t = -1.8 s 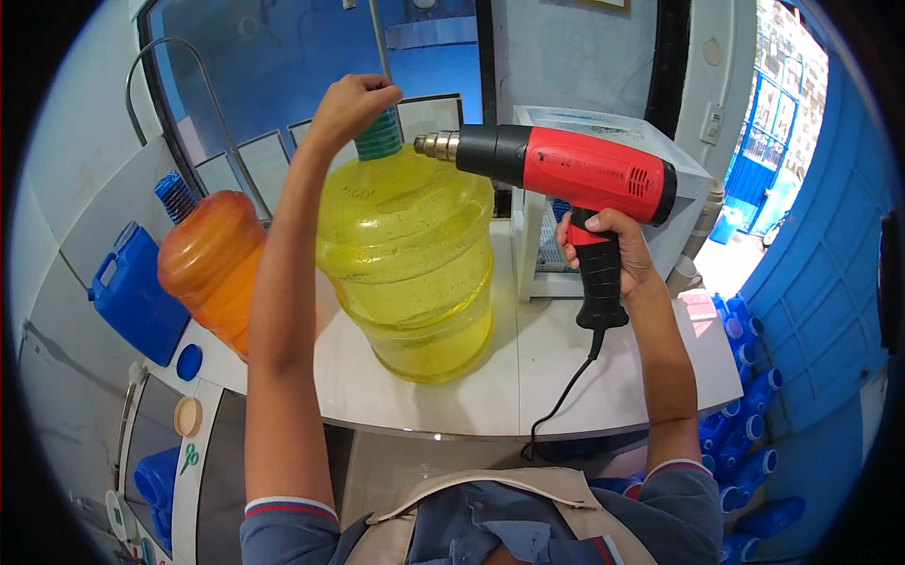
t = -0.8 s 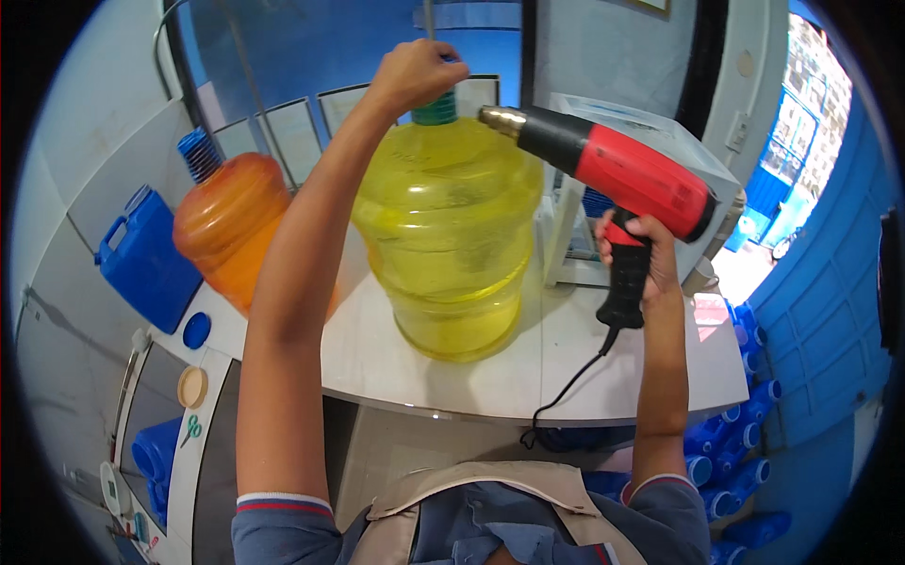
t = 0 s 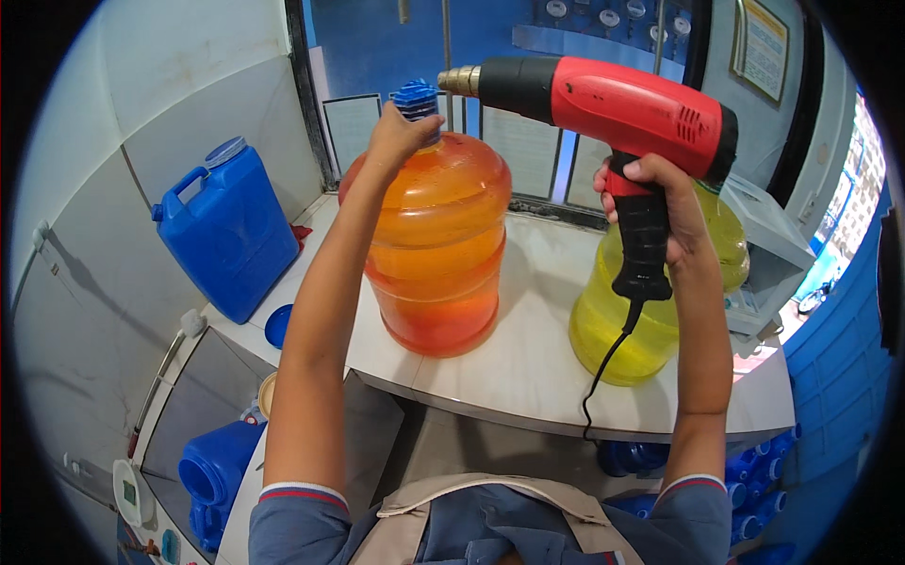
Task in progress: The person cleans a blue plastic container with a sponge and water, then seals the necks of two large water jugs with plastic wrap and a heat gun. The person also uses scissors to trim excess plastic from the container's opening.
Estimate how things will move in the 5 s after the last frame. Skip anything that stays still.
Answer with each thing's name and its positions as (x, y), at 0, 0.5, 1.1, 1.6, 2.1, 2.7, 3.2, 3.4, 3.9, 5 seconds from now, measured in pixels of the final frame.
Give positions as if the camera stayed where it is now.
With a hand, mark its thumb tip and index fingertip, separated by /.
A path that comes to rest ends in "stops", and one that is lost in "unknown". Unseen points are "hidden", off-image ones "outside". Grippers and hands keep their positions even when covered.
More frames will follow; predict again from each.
red and black heat gun: (629, 113) (580, 74) (597, 111) (588, 162) (592, 177) (597, 162) (599, 155) (593, 184) (703, 246) (803, 231)
yellow water jug: (629, 304) (629, 304) (629, 304) (629, 304) (629, 304) (629, 304) (629, 304) (629, 304) (629, 304) (641, 261)
left hand: (439, 118)/(415, 109) (440, 122)/(412, 113) (427, 128)/(410, 109) (401, 140)/(395, 119) (418, 72)/(406, 77) (457, 77)/(430, 89) (445, 83)/(433, 79) (438, 94)/(435, 98) (330, 104)/(345, 84) (557, 297)/(550, 287)
right hand: (630, 168)/(608, 165) (581, 123)/(567, 129) (597, 148)/(581, 158) (580, 206)/(566, 209) (575, 225)/(565, 219) (582, 200)/(567, 201) (586, 192)/(570, 194) (585, 218)/(567, 217) (690, 296)/(668, 279) (750, 165)/(743, 153)

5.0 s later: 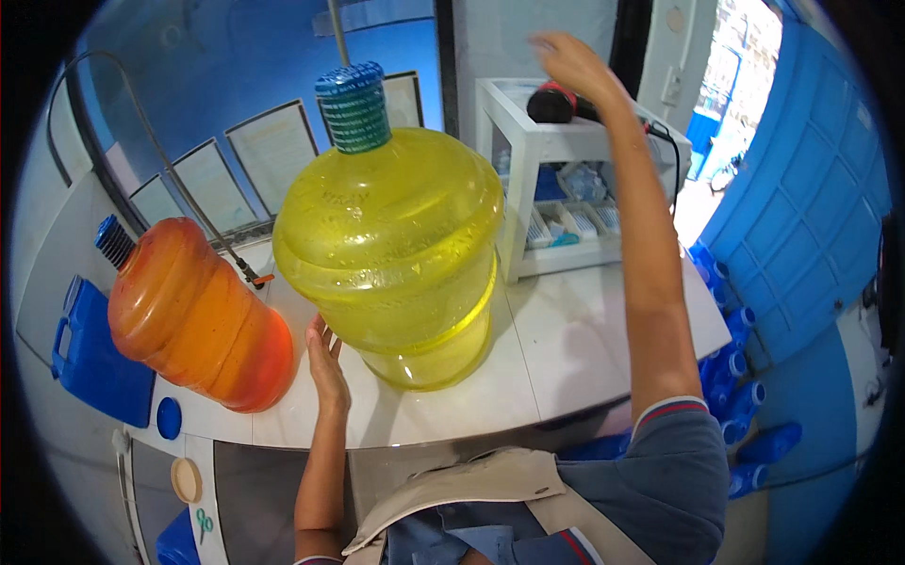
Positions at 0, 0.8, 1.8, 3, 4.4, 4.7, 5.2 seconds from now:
yellow water jug: (399, 247) (469, 308) (636, 286) (710, 263) stops
orange water jug: (198, 318) (198, 318) (198, 318) (198, 318) (197, 315) (243, 312) (323, 339)
left hand: (305, 332)/(316, 314) (389, 273)/(422, 260) (565, 405)/(537, 320) (631, 339)/(632, 290) (185, 330)/(200, 311) (217, 270)/(237, 255) (317, 277)/(341, 255)
right hand: (528, 58)/(519, 48) (502, 47)/(484, 80) (680, 139)/(712, 118) (776, 172)/(797, 172) (102, 203)/(113, 247) (148, 178)/(152, 230) (283, 89)/(276, 168)

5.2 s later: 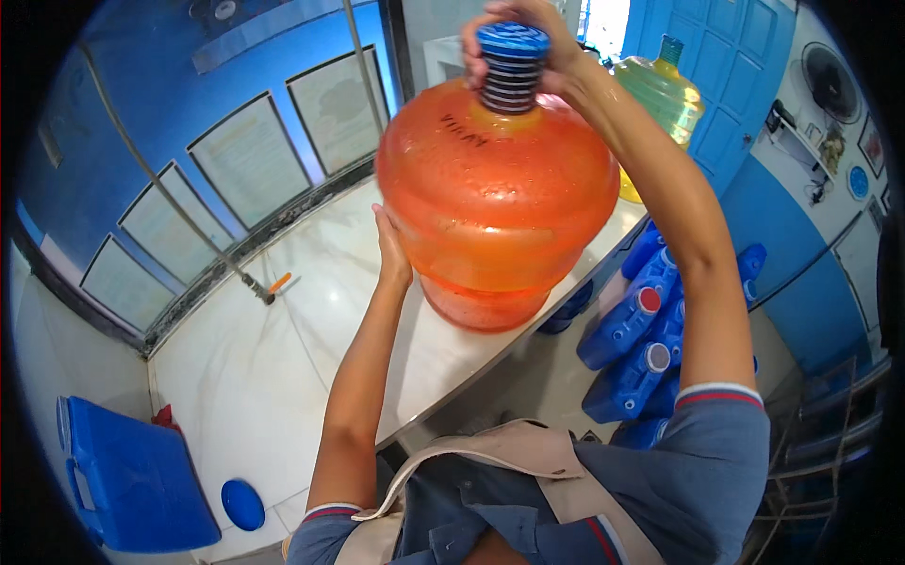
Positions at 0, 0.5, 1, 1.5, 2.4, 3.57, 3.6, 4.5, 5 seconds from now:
orange water jug: (495, 201) (595, 159) (584, 154) (575, 224) hidden hidden hidden hidden hidden
left hand: (386, 216)/(390, 198) (556, 243)/(507, 185) (546, 217)/(519, 172) (269, 425)/(257, 408) outside outside outside outside outside
right hand: (501, 2)/(486, 50) (630, 29)/(615, 40) (627, 27)/(614, 33) (331, 323)/(325, 322) outside unknown

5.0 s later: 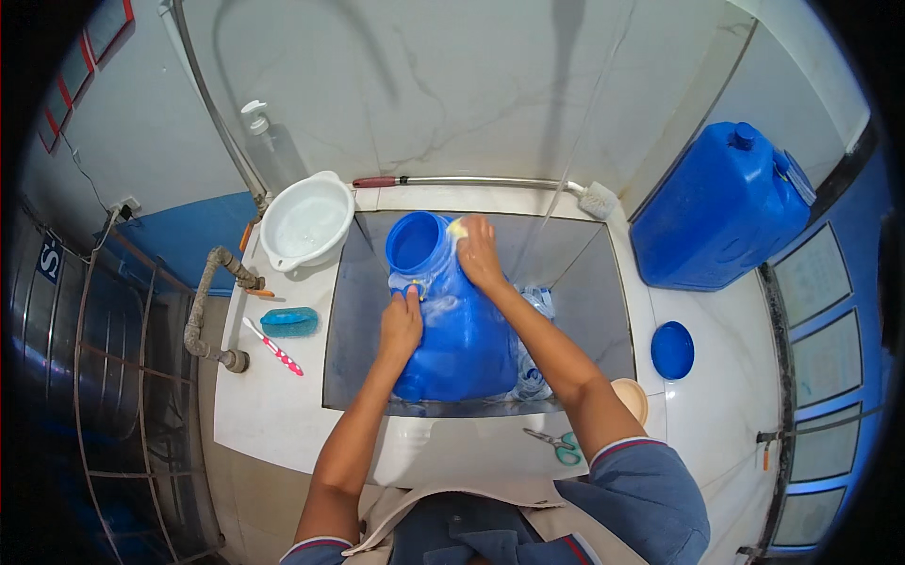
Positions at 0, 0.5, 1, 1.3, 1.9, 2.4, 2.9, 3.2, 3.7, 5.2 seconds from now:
blue plastic jerrycan: (452, 318) (462, 328) (449, 325) (440, 331) (437, 330) (450, 327) (447, 323) (437, 318) (455, 316) (423, 359)
yellow and green sponge: (460, 229) (444, 280) (483, 235) (441, 249) (496, 278) (464, 226) (462, 271) (488, 304) (510, 322) (563, 323)
left hand: (413, 288)/(410, 309) (414, 284)/(406, 268) (417, 290)/(398, 255) (393, 294)/(375, 265) (380, 284)/(363, 264) (417, 288)/(409, 272) (440, 300)/(435, 301) (402, 312)/(377, 279) (430, 329)/(430, 290) (387, 407)/(379, 398)
right hand: (459, 240)/(457, 231) (447, 287)/(437, 278) (474, 251)/(476, 237) (443, 264)/(451, 247) (480, 288)/(481, 288) (464, 228)/(460, 233) (472, 270)/(461, 274) (470, 303)/(467, 303) (501, 314)/(503, 316) (555, 325)/(555, 305)

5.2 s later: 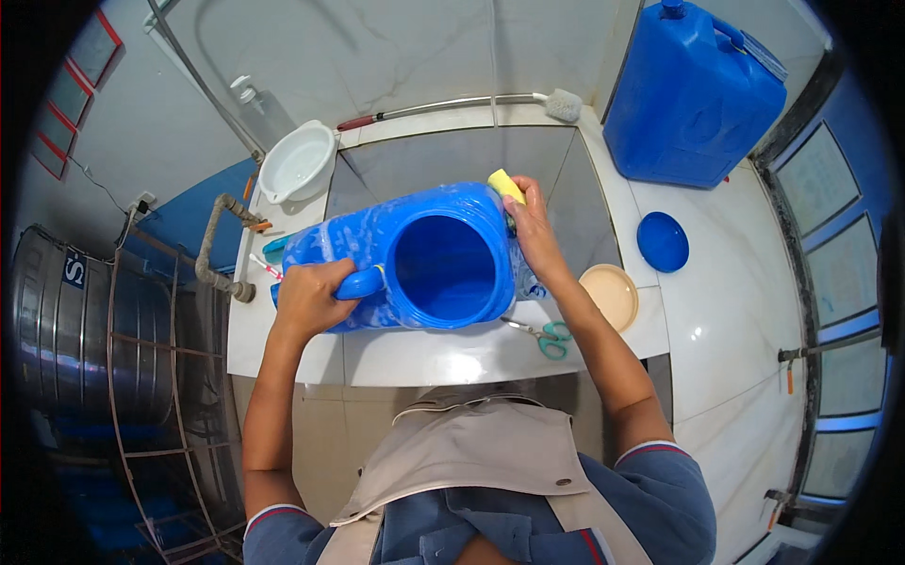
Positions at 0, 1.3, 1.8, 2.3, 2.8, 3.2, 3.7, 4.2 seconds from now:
blue plastic jerrycan: (399, 257) (415, 292) (408, 288) (395, 282) (401, 270) (412, 271) (416, 278) (421, 273)
left hand: (354, 288)/(346, 280) (415, 378)/(413, 370) (398, 381)/(394, 371) (398, 381)/(395, 367) (408, 320)/(413, 310) (417, 334)/(416, 324) (419, 379)/(417, 372) (412, 339)/(411, 328)
right hand: (508, 199)/(510, 184) (483, 330)/(490, 326) (512, 363)/(518, 360) (516, 359)/(521, 356) (507, 295)/(515, 290) (488, 290)/(486, 290) (465, 269)/(458, 263) (466, 284)/(455, 282)

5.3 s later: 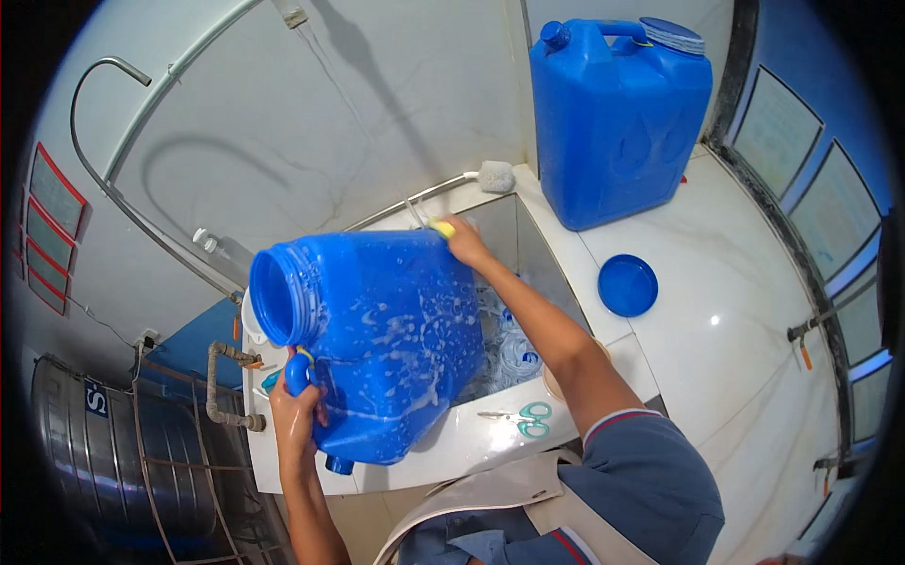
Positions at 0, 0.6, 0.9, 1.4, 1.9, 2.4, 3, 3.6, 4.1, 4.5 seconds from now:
blue plastic jerrycan: (382, 339) (408, 324) (429, 331) (421, 327) (413, 332) (430, 312) (439, 307) (467, 290) (447, 299) (431, 309)
yellow and green sponge: (443, 229) (526, 204) stops
left hand: (317, 388)/(308, 357) (359, 354)/(354, 331) (392, 333)/(384, 323) (384, 336)/(379, 327) (381, 342)/(372, 330) (413, 307)/(390, 293) (429, 271)/(413, 266) (462, 238)/(456, 227) (432, 243)/(422, 241) (397, 294)/(392, 298)
right hand: (443, 233)/(433, 224) (458, 215)/(459, 214) (402, 218)/(400, 226) (388, 221)/(385, 223) (412, 238)/(413, 244) (414, 210)/(414, 220) (415, 199)/(411, 206) (414, 205)/(410, 210) (419, 208)/(415, 215) (420, 211)/(419, 220)

